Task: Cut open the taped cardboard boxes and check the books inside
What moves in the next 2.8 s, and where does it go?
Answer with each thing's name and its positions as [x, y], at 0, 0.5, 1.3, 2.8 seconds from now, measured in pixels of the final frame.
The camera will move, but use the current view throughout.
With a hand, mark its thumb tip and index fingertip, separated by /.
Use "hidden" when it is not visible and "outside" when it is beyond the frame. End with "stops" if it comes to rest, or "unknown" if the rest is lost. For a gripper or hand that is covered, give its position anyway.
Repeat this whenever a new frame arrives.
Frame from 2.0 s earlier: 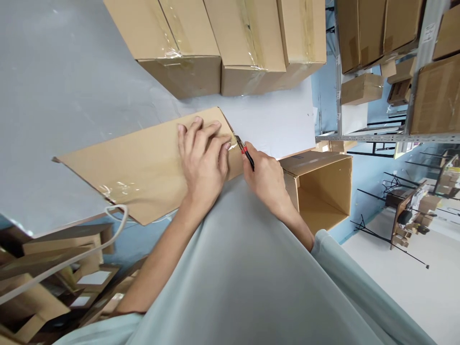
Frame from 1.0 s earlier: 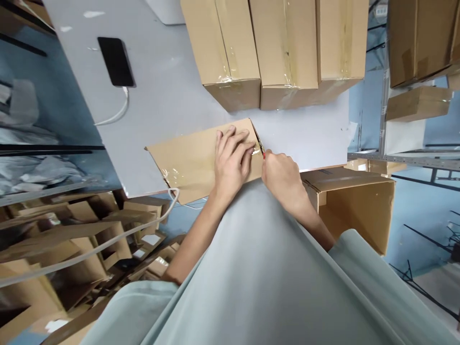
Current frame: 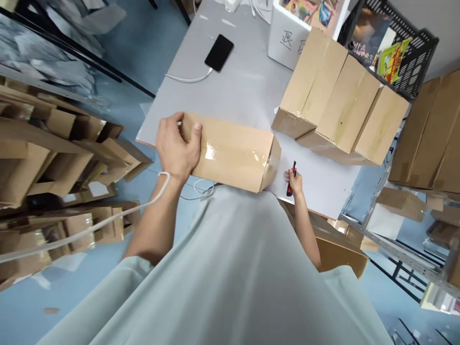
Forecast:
taped brown cardboard box: [230, 153] [249, 153] [244, 147] [248, 147]
red and black utility knife: [292, 178] [309, 186] [253, 150] [273, 162]
left hand: [200, 125]/[185, 115] [203, 122]/[210, 125] [226, 146]/[230, 128] [229, 154]/[231, 123]
right hand: [288, 164]/[287, 171] [306, 174]/[304, 182] [243, 146]/[252, 153] [248, 149]/[252, 154]

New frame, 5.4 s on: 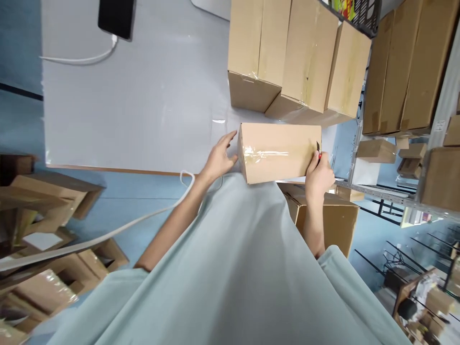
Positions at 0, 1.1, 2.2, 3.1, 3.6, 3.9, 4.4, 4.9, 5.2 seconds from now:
taped brown cardboard box: [277, 152] [273, 151] [271, 147] [277, 154] [273, 141] [271, 142] [271, 134] [204, 134] [196, 135]
red and black utility knife: [318, 156] [327, 157] [245, 155] [248, 170] [313, 164] [313, 164] [310, 166] [265, 171] [269, 164]
left hand: [242, 155]/[238, 129] [238, 156]/[244, 121] [242, 155]/[247, 130] [242, 158]/[251, 129] [219, 148]/[217, 126] [241, 181]/[234, 149] [238, 171]/[215, 149] [154, 145]/[146, 150] [236, 137]/[237, 138]
right hand: [316, 153]/[314, 158] [320, 154]/[317, 158] [243, 164]/[251, 150] [246, 183]/[254, 168] [310, 165]/[316, 155] [310, 163]/[313, 154] [308, 166]/[311, 157] [265, 171]/[263, 158] [265, 166]/[265, 150]

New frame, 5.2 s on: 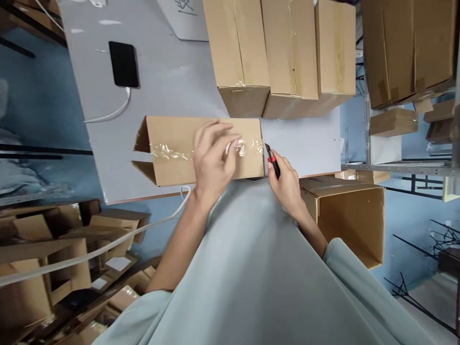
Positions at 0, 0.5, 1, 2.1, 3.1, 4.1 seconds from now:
taped brown cardboard box: [201, 150] [198, 153] [193, 155] [215, 148] [238, 150] [229, 142]
red and black utility knife: [274, 162] [268, 158] [263, 153] hidden [293, 160] [293, 160]
left hand: [236, 143]/[238, 144] [258, 142]/[258, 138] [259, 145]/[259, 141] [162, 140]/[130, 128] [184, 143]/[192, 151] [182, 188]/[195, 187]
right hand: [271, 164]/[267, 149] [266, 162]/[266, 143] [263, 166]/[265, 149] [284, 155]/[288, 149] [279, 146]/[286, 140] [273, 95]/[280, 106]

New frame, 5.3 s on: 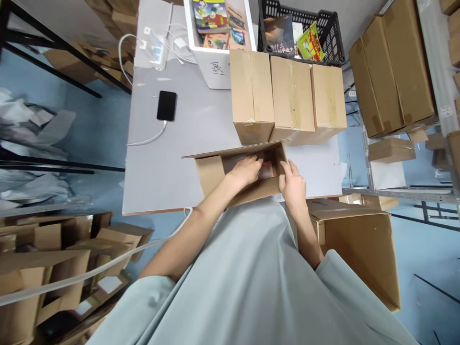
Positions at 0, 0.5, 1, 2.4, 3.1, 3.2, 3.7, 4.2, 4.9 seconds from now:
taped brown cardboard box: [241, 174] [243, 171] [241, 171] [243, 173] [230, 181] [230, 181] [240, 173] [239, 176] [222, 188]
small pink book: [266, 170] [268, 168] [270, 166] [187, 177] [186, 142] [187, 142] [188, 140] [214, 158] [227, 136]
right hand: [282, 175]/[277, 164] [289, 172]/[284, 162] [288, 172]/[284, 161] [286, 158]/[269, 166] [248, 152]/[248, 146] [253, 150]/[250, 146] [276, 155]/[271, 166] [275, 151]/[271, 161] [250, 154]/[249, 151]

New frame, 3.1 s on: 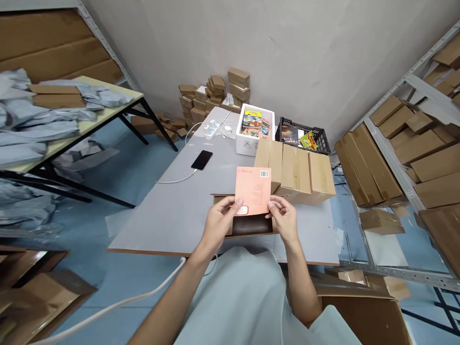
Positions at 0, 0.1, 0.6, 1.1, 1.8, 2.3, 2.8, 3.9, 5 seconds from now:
small pink book: [253, 191] [252, 192] [253, 192] [250, 203] [268, 193] [266, 201] [259, 203] [273, 197] [267, 199]
left hand: [245, 199]/[245, 202] [245, 199]/[243, 203] [245, 199]/[244, 204] [246, 204]/[239, 210] [253, 206]/[262, 205] [253, 201]/[251, 204] [251, 203]/[253, 196] [274, 212]/[276, 212] [258, 196]/[254, 195]
right hand: [267, 201]/[266, 198] [270, 201]/[266, 198] [282, 208]/[275, 219] [281, 205]/[275, 214] [271, 202]/[267, 201] [274, 199]/[273, 198] [270, 205]/[265, 202] [263, 200]/[261, 199] [258, 206]/[270, 195]

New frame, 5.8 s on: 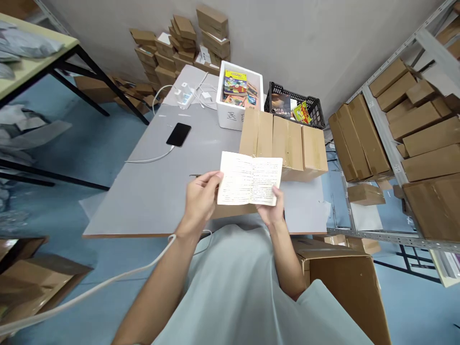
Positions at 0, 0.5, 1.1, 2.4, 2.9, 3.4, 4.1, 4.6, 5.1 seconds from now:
taped brown cardboard box: [231, 208] [231, 208] [231, 208] [242, 194] [211, 216] [71, 334] outside outside outside
small pink book: [249, 180] [243, 186] [246, 187] [246, 94] [246, 94] hidden hidden hidden hidden
left hand: [228, 173]/[226, 177] [235, 176]/[232, 180] [232, 192]/[231, 185] [197, 191]/[206, 200] unknown
right hand: [270, 181]/[253, 175] [251, 195]/[248, 177] [252, 190]/[246, 189] unknown

